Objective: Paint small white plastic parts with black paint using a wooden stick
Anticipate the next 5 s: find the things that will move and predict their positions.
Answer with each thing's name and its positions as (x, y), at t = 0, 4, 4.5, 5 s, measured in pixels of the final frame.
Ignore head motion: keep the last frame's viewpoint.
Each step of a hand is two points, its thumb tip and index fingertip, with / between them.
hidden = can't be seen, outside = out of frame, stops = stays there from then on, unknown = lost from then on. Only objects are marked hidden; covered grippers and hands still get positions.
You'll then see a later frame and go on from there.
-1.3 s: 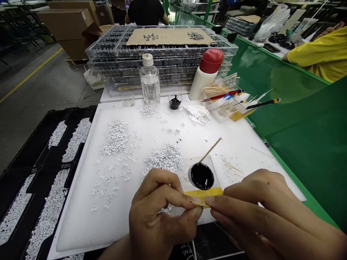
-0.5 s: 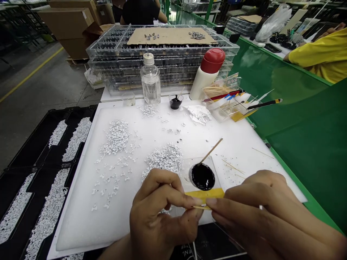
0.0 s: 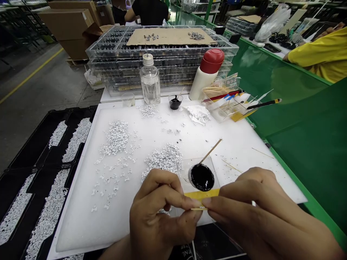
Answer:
small white plastic part: (201, 207) (143, 183) (193, 192) hidden
left hand: (199, 198)/(195, 209) (142, 183)/(145, 181) (185, 188)/(189, 185) unknown

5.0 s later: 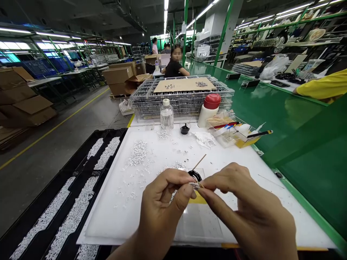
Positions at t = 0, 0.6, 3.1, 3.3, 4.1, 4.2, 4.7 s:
thin wooden stick: (202, 186) (212, 194) hidden hidden (216, 183) (215, 183) (212, 182)
small white plastic part: (195, 186) (202, 199) (194, 217) (188, 196) (190, 193) stops
left hand: (191, 181)/(193, 184) (199, 202)/(203, 201) (185, 208)/(188, 213) (181, 195)/(187, 196) (182, 191)/(185, 194) stops
right hand: (201, 187)/(202, 193) (209, 195)/(208, 199) (216, 221)/(213, 216) (229, 202)/(231, 200) (202, 183)/(205, 180) (203, 183)/(203, 179) (200, 183)/(199, 176)

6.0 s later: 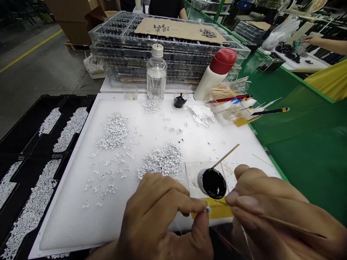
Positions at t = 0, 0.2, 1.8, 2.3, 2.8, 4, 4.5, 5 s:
thin wooden stick: (268, 218) (265, 215) hidden hidden hidden (251, 229) (260, 206) (250, 200)
left hand: (194, 198)/(200, 212) (188, 200)/(199, 213) (189, 202)/(198, 212) (190, 202)/(198, 213) (189, 204)/(196, 214) (190, 202)/(197, 212) (185, 199)/(195, 213) (187, 199)/(199, 213)
right hand: (230, 209)/(238, 206) (224, 202)/(239, 205) unknown

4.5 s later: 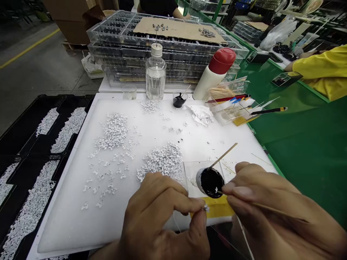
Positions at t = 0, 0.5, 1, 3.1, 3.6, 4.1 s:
thin wooden stick: (260, 205) (250, 198) (248, 196) hidden hidden (271, 225)

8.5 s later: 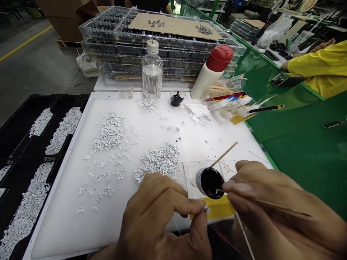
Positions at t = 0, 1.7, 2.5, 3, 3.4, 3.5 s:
thin wooden stick: (263, 203) hidden hidden (254, 234) (267, 205) (264, 203)

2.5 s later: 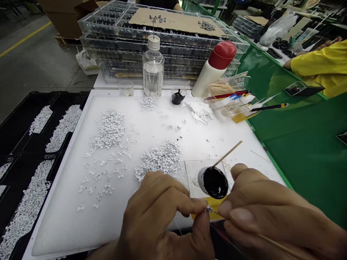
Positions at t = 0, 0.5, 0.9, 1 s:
thin wooden stick: hidden (261, 237) (272, 206) (269, 204)

